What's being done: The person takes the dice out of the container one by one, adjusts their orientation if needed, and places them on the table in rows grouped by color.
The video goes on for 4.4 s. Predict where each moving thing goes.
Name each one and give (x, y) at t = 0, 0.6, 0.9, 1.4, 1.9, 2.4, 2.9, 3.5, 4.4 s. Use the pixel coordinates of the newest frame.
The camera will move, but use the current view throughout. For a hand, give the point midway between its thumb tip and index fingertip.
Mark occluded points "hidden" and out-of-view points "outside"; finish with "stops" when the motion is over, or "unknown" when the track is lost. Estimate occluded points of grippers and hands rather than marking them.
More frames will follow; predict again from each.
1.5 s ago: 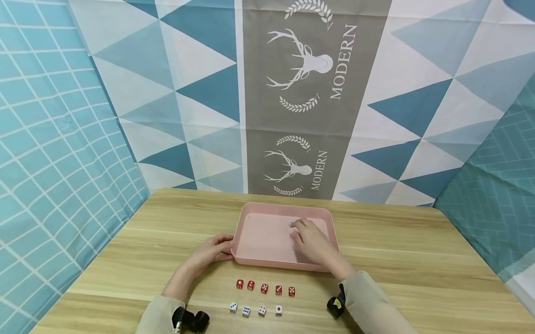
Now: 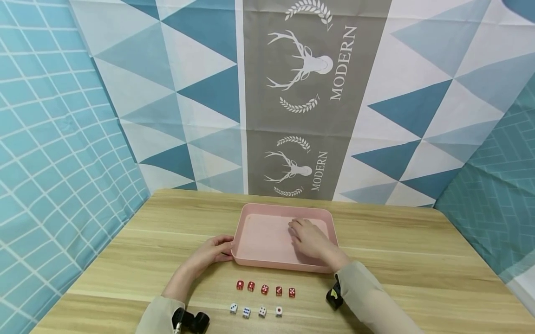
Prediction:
white die with blue pips: hidden (295, 234) (297, 239) (298, 242) (299, 248) (298, 256) (299, 269) (296, 297) hidden
right hand: (286, 232) (288, 238) (290, 242) (291, 246) (292, 250) (291, 258) (293, 274) (289, 302) unknown

